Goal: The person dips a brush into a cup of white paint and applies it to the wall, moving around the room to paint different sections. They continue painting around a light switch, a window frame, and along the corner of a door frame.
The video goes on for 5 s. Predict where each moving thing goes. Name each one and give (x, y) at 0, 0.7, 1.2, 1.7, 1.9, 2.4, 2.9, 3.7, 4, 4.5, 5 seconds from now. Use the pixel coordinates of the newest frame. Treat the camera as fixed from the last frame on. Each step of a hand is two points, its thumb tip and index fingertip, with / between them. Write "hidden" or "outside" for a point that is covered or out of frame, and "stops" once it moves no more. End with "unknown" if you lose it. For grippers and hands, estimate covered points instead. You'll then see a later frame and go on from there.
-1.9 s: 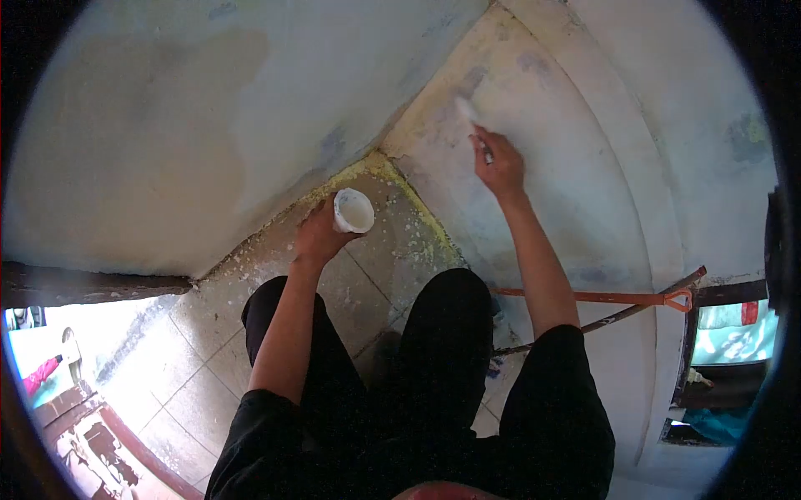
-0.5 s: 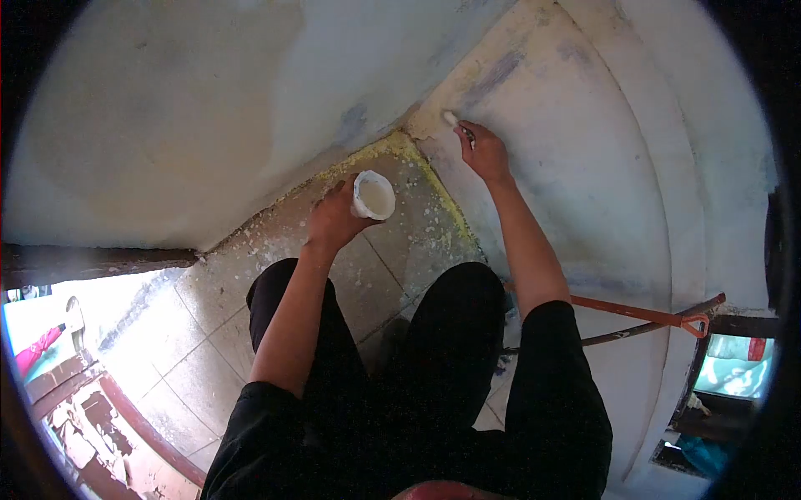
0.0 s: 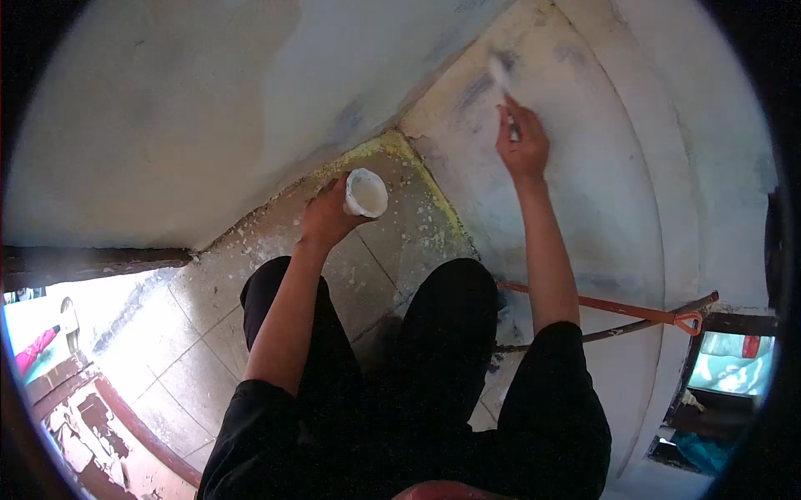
paintbrush: (507, 94) (558, 81) (465, 159) (580, 87) (540, 98) (593, 79) (576, 64) (624, 105) (640, 66) (628, 65) (621, 57)
right hand: (501, 109)/(504, 95) (547, 94)/(553, 83) (465, 161)/(467, 153) (581, 101)/(587, 93) (540, 113)/(545, 103) (588, 88)/(598, 81) (576, 74)/(586, 70) (623, 115)/(633, 109) (642, 72)/(652, 70) (620, 61)/(629, 60) (619, 56)/(626, 53)

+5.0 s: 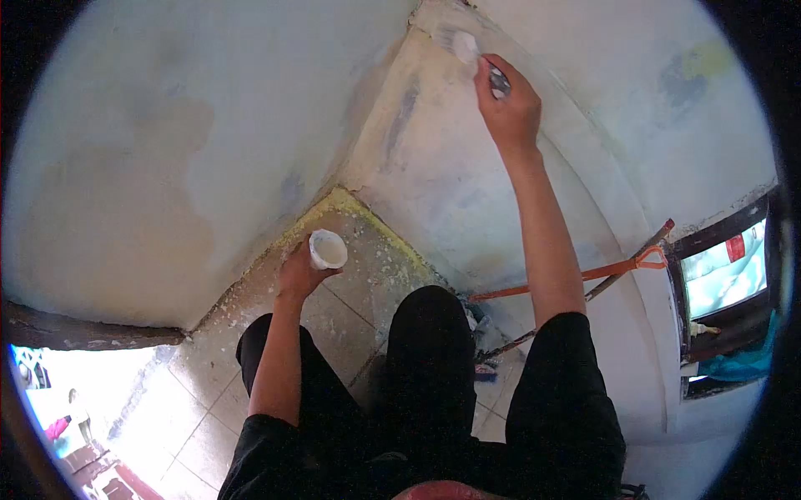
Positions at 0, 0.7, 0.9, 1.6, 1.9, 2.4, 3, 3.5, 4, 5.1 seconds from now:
paintbrush: (479, 61) (490, 66) (451, 35) (503, 71) (529, 96) (572, 153) (619, 217) (625, 188) (687, 164) (746, 117)
left hand: (338, 268)/(313, 230) (339, 267)/(316, 230) (341, 269)/(315, 232) (342, 270)/(317, 232) (336, 267)/(309, 229) (333, 267)/(307, 233) (342, 270)/(322, 234) (343, 273)/(326, 238) (352, 278)/(337, 244) unknown
right hand: (477, 62)/(483, 56) (481, 54)/(485, 57) (451, 30)/(454, 25) (497, 64)/(499, 57) (525, 88)/(528, 83) (572, 145)/(576, 140) (624, 212)/(625, 208) (632, 188)/(631, 182) (690, 164)/(691, 156) unknown

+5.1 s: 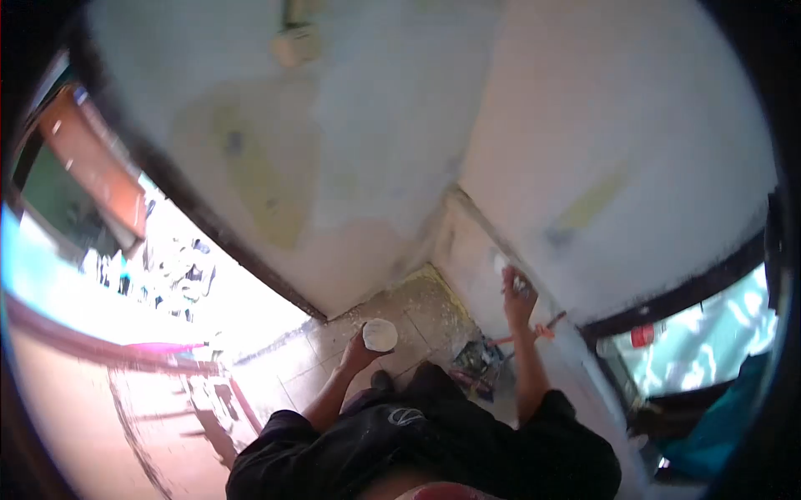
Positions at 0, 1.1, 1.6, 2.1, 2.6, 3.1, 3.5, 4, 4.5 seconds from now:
white plastic paint cup: (379, 335) (366, 344) (368, 345) (360, 336) (329, 342) (339, 337) (341, 338) (342, 332) (347, 331)
paintbrush: (508, 274) (386, 351) (378, 351) (373, 346) (354, 353) (374, 342) (378, 349) (380, 341) (372, 337)
left hand: (391, 347)/(374, 321) (364, 346)/(354, 319) (370, 355)/(360, 321) (357, 346)/(346, 317) (338, 347)/(316, 319) (345, 344)/(323, 317) (342, 342)/(328, 317) (344, 337)/(329, 311) (353, 340)/(333, 312)
right hand: (510, 267)/(508, 267) (391, 348)/(385, 338) (369, 351)/(371, 342) (367, 349)/(367, 341) (365, 352)/(358, 344) (387, 337)/(380, 333) (383, 354)/(380, 342) (390, 342)/(385, 332) (376, 338)/(375, 329)

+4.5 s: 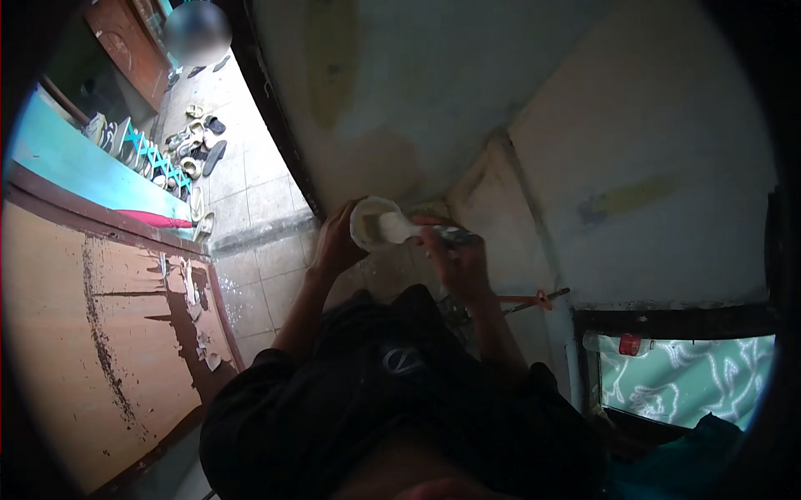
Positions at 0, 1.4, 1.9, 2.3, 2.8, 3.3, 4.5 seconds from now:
white plastic paint cup: (377, 224) (379, 254) (348, 230) (347, 232) (348, 233) (360, 228) (310, 259)
paintbrush: (417, 231) (396, 255) (368, 231) (364, 230) (381, 236) (407, 236) (359, 190)
left hand: (380, 236)/(369, 198) (387, 268)/(380, 229) (357, 242)/(344, 200) (358, 241)/(344, 199) (363, 245)/(349, 204) (355, 235)/(353, 198) (330, 267)/(285, 256)
right hand: (424, 232)/(421, 224) (494, 347)/(485, 320) (386, 283)/(388, 250) (366, 241)/(370, 219) (414, 231)/(402, 227) (421, 234)/(420, 224) (397, 148)/(381, 156)

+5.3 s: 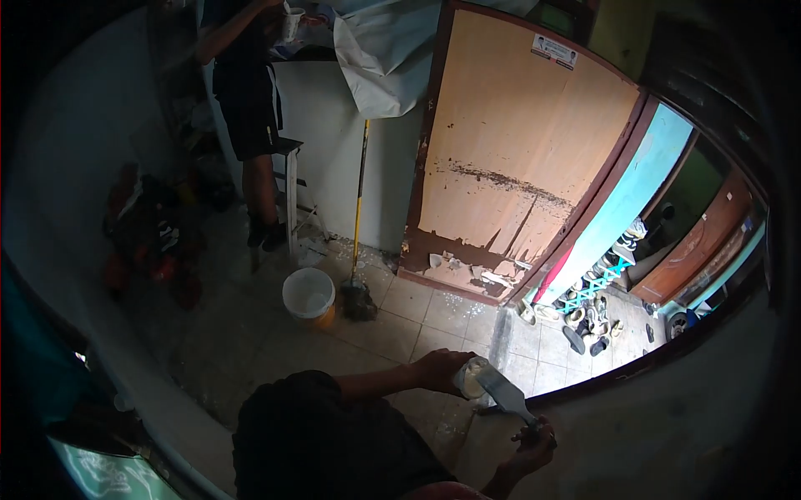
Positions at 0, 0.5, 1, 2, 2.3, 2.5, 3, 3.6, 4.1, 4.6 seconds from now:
white plastic paint cup: (474, 379) (489, 398) (515, 429) (516, 422) (518, 400) (512, 391) (497, 382) (491, 383) (491, 374) (467, 359)
paintbrush: (518, 407) (526, 427) (537, 470) (534, 471) (543, 446) (542, 445) (606, 434) hidden (749, 333) (618, 360)
left hand: (466, 394)/(478, 358) (486, 413)/(497, 379) (505, 452)/(528, 420) (507, 428)/(530, 406) (512, 405)/(532, 384) (504, 398)/(527, 375) (488, 395)/(509, 369) (482, 402)/(505, 375) (484, 394)/(505, 367) (459, 374)/(474, 341)
right hand: (552, 426)/(543, 416) (555, 449)/(547, 438) (551, 492)/(548, 482) (547, 487)/(542, 482) (560, 464)/(552, 461) (562, 461)/(555, 458) (625, 465)/(620, 458) unknown

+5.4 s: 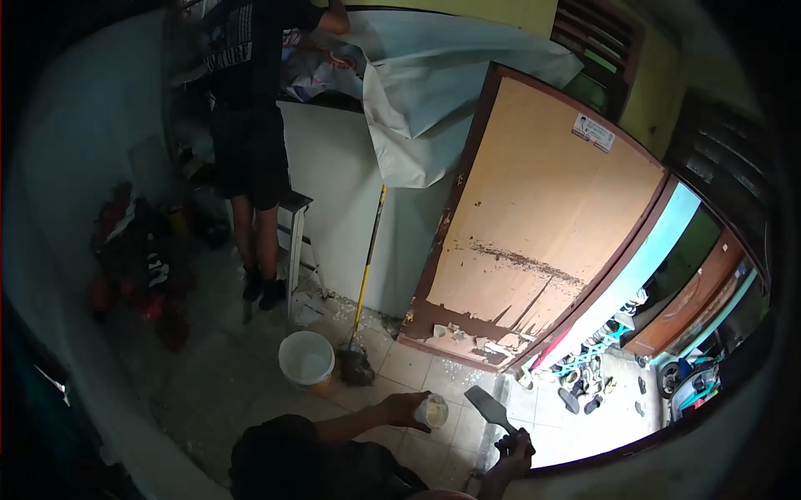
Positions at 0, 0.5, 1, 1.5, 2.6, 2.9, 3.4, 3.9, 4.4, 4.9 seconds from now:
white plastic paint cup: (432, 411) (417, 407) (434, 413) (486, 467) (477, 416) (485, 431) (487, 448) (481, 455) (472, 469) (481, 463)
paintbrush: (503, 421) (495, 414) (503, 423) (631, 382) (557, 355) (520, 444) (536, 464) (488, 460) (481, 477) (488, 473)
left hand: (427, 428)/(430, 389) (417, 425)/(418, 387) (434, 429)/(438, 398) (474, 484)/(500, 459) (478, 435)/(487, 408) (486, 450)/(498, 420) (481, 472)/(501, 446) (479, 475)/(498, 448) (468, 486)/(487, 467) (474, 472)/(496, 453)
right hand: (527, 433)/(522, 429) (522, 424)/(515, 421) (529, 432)/(525, 429) (645, 367)/(640, 381) (584, 350)/(573, 349) (539, 444)/(535, 442) (545, 456)/(563, 444) outside outside outside

